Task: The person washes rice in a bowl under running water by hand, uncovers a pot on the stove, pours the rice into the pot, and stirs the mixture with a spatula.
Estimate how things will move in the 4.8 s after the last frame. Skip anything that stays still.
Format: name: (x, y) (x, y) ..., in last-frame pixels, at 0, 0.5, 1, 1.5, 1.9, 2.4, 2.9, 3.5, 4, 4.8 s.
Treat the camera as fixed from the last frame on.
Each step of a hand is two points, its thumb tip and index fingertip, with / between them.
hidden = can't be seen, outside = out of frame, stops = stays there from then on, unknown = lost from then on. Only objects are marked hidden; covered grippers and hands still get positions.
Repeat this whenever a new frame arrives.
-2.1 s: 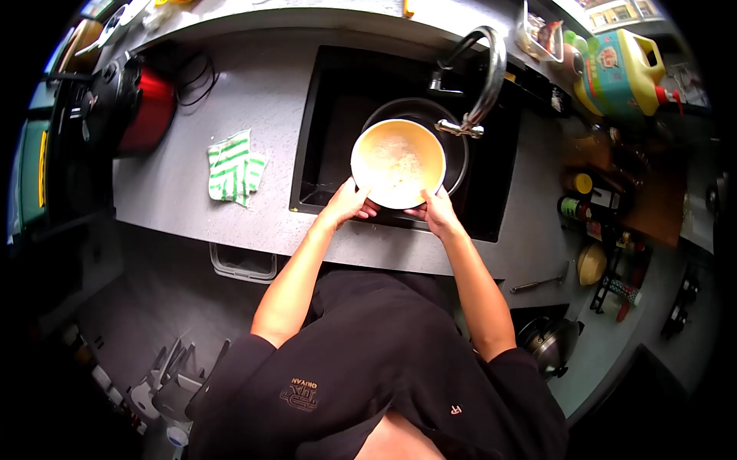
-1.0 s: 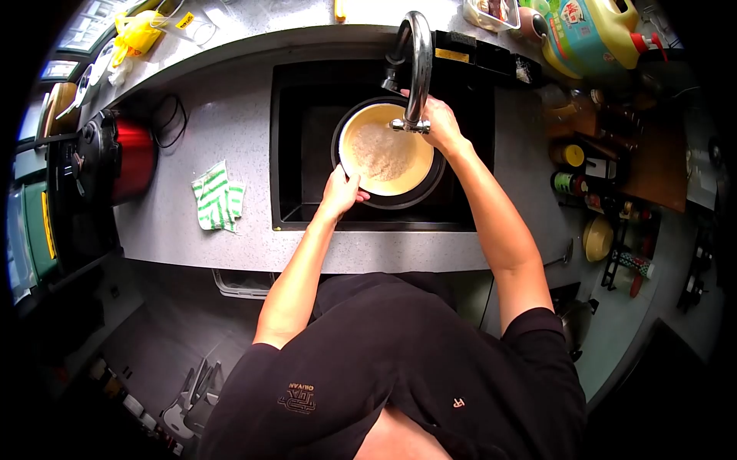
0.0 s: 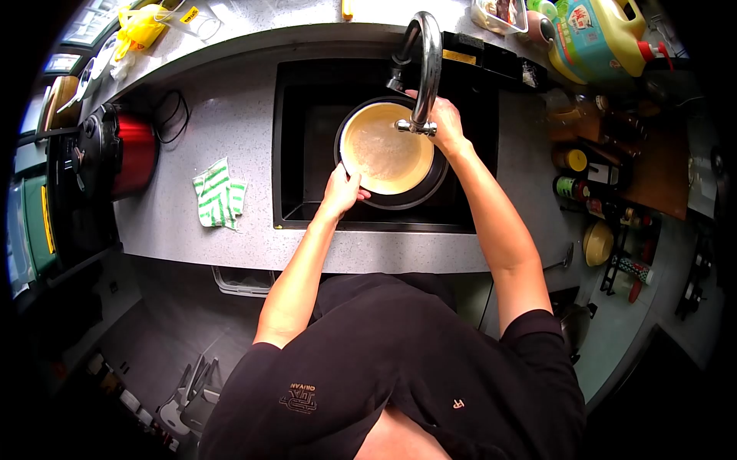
yellow bowl of rice: (387, 148) (386, 149) (386, 150) (385, 149) (384, 150) (376, 169) (360, 178) stops
left hand: (358, 172)/(358, 167) (358, 171)/(359, 166) (357, 172)/(358, 167) (356, 172)/(356, 167) (355, 174)/(355, 170) (348, 192)/(348, 186) (330, 201)/(334, 198) (327, 205)/(330, 199) stops
right hand: (416, 111)/(409, 92) (416, 112)/(409, 91) (415, 112)/(409, 92) (417, 114)/(408, 92) (431, 87)/(434, 85) (377, 164)/(390, 143) (352, 206)/(343, 198) (348, 183)/(341, 164) (368, 185)/(358, 167) (368, 193)/(358, 180)

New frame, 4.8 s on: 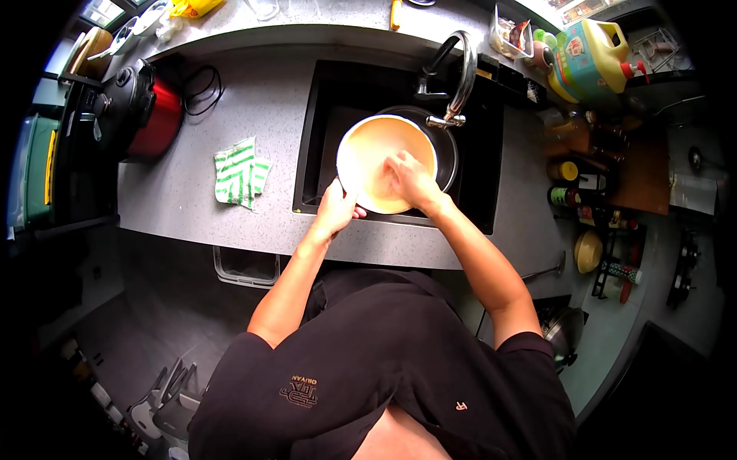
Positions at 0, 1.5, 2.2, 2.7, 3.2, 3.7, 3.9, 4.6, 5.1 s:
left hand: (357, 184)/(357, 184) (357, 185)/(357, 185) (355, 186)/(357, 181) (359, 179)/(359, 179) (348, 179)/(348, 174) (347, 178)/(349, 180) (342, 167)/(342, 158) (333, 143)/(342, 138) (333, 145)/(341, 139)
right hand: (395, 179)/(387, 166) (387, 186)/(377, 172) (378, 194)/(369, 178) (371, 170)/(366, 154) (386, 162)/(383, 146) (408, 174)/(403, 175) (415, 172)/(409, 172) (416, 180)/(411, 177) (415, 176)/(411, 171)

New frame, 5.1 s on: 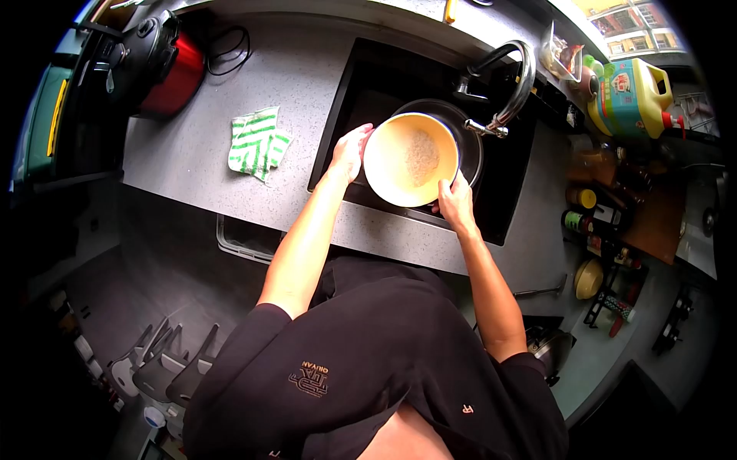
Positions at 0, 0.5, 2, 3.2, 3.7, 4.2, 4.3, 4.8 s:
left hand: (362, 129)/(371, 124) (363, 131)/(373, 125) (370, 144)/(379, 135) (378, 152)/(382, 135) (381, 151)/(386, 136) (382, 151)/(386, 137) (381, 145)/(380, 132) (384, 170)/(386, 171)
right hand: (443, 178)/(440, 171) (447, 175)/(443, 169) (446, 167)/(454, 150) (446, 164)/(456, 143) (443, 163)/(455, 143) (444, 168)/(453, 153) (448, 170)/(448, 166) (454, 161)/(451, 171)

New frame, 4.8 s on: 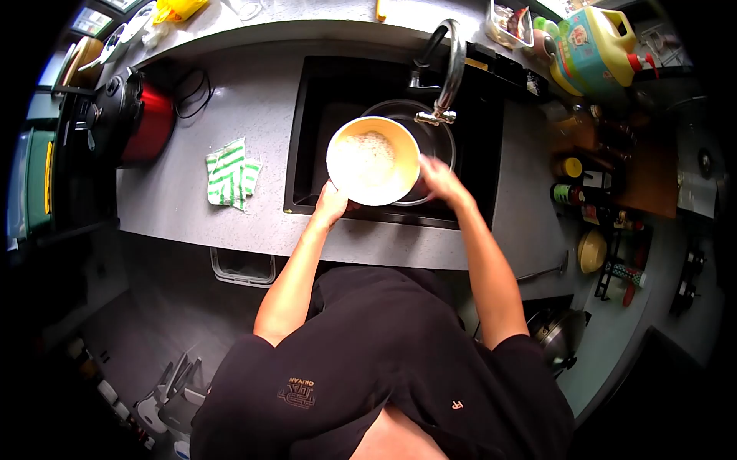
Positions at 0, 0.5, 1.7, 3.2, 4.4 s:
yellow bowl of rice: (373, 161) (398, 156) (413, 151) (413, 148) (408, 145)
left hand: (350, 180)/(353, 180) (374, 175)/(373, 173) (386, 168)/(383, 160) (388, 166)/(384, 156) (380, 165)/(376, 151)
right hand: (416, 157)/(418, 168) (433, 106)/(434, 95) (402, 136)/(395, 129) (395, 169)/(384, 162) (413, 163)/(399, 153)

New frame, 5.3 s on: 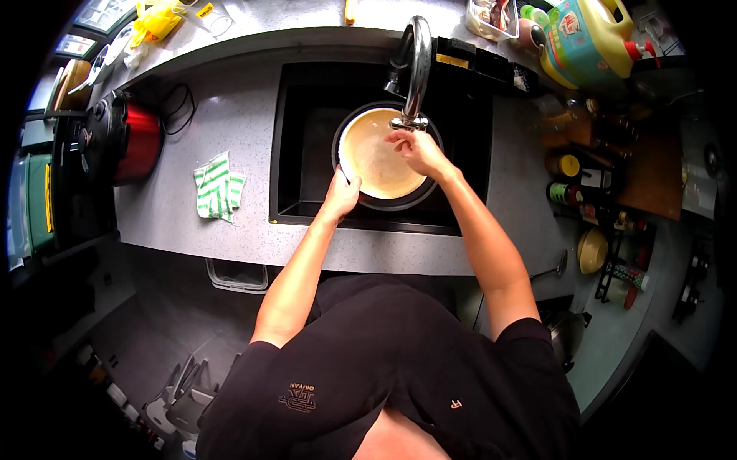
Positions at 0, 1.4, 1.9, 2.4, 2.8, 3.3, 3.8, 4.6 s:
yellow bowl of rice: (385, 153) (375, 164) (360, 168) (350, 175) (350, 178) (351, 176) (346, 174) (347, 169)
left hand: (358, 176)/(353, 163) (348, 185)/(346, 173) (331, 189)/(327, 175) (321, 199)/(317, 181) (322, 202)/(318, 186) (319, 200)/(318, 186) (316, 197)/(314, 182) (317, 195)/(314, 177)
right hand: (405, 145)/(388, 139) (355, 162)/(353, 148) (366, 187)/(356, 179) (348, 192)/(342, 158) (338, 198)/(342, 187) (325, 170)/(325, 154) (352, 188)/(338, 181) (351, 190)/(341, 183)

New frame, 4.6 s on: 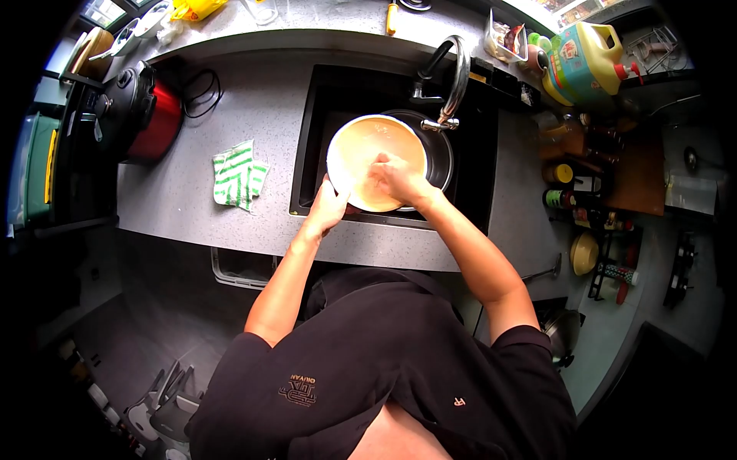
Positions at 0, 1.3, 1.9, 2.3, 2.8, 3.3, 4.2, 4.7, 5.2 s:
left hand: (347, 184)/(343, 169) (343, 176)/(337, 163) (341, 176)/(335, 163) (322, 143)/(332, 136) (326, 143)/(332, 136) (330, 147)/(335, 140) (330, 156)/(332, 146) (333, 161)/(336, 149) (334, 163)/(338, 151)
right hand: (380, 182)/(371, 175) (383, 161)/(380, 146) (404, 171)/(397, 171) (408, 172)/(401, 171) (410, 173)/(404, 169) (408, 172)/(407, 166) (406, 165)/(409, 156) (407, 160)/(412, 150) (406, 161)/(409, 144)

